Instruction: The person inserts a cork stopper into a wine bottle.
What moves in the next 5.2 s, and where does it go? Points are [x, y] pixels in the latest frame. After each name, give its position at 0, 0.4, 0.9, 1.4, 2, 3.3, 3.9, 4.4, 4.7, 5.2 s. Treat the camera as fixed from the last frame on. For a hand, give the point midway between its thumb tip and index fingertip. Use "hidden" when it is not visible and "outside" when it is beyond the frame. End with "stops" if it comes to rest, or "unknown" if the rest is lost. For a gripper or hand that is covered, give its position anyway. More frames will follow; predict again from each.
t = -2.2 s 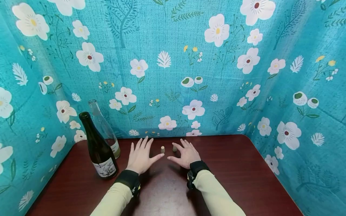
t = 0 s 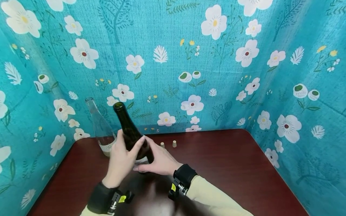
dark green wine bottle: [135, 140] [158, 150] [166, 154] stops
small cork stopper: [175, 143] [175, 143] [175, 143] [175, 143] [174, 144] [157, 110] [162, 118] [163, 120] stops
left hand: [133, 134] [159, 141] [168, 147] [166, 148] [167, 148] [166, 148] [165, 148] [166, 146] [166, 147] [162, 163]
right hand: [136, 151] [151, 158] [158, 160] [174, 154] [171, 145] [154, 109] [154, 123] [154, 127] [156, 127] [156, 157]

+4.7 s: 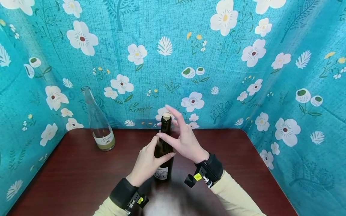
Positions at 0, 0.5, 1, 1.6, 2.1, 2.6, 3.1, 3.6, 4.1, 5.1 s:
dark green wine bottle: [164, 150] [164, 150] [186, 137] [225, 113] [229, 119] [230, 122] stops
clear glass wine bottle: [100, 124] [100, 124] [100, 124] [100, 124] [100, 124] [100, 124] [100, 124] [100, 124] [100, 123] [107, 110]
small cork stopper: [167, 116] [167, 116] [201, 102] [247, 78] [246, 85] [246, 91] stops
left hand: [166, 145] [160, 160] [158, 165] [152, 164] [148, 164] [147, 165] [118, 139] [95, 122] [97, 126] [106, 115]
right hand: [158, 124] [155, 154] [176, 141] [215, 116] [221, 121] [222, 124] [222, 126] [222, 127] [223, 126] [224, 106]

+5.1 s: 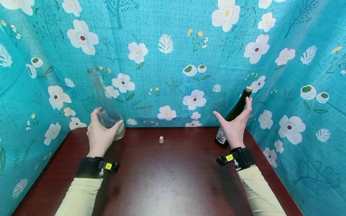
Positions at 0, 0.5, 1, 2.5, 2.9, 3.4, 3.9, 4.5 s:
clear glass wine bottle: [108, 110] [135, 109] [156, 116] [173, 148] [173, 152] stops
left hand: [107, 114] [134, 117] [155, 125] [172, 151] [171, 156] [165, 148] [159, 135] [158, 139]
right hand: [226, 104] [202, 108] [176, 123] [168, 153] [167, 157] stops

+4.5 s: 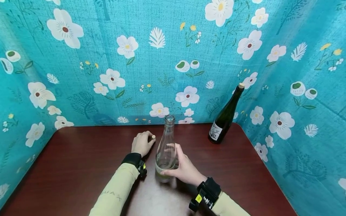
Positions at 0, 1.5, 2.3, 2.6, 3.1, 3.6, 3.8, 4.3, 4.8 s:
small cork stopper: [154, 137] [146, 105] [164, 111] [168, 115] [169, 117] [169, 116] stops
left hand: [150, 137] [144, 103] [164, 108] [167, 112] [174, 121] [172, 122] [172, 122] [169, 122] [168, 144]

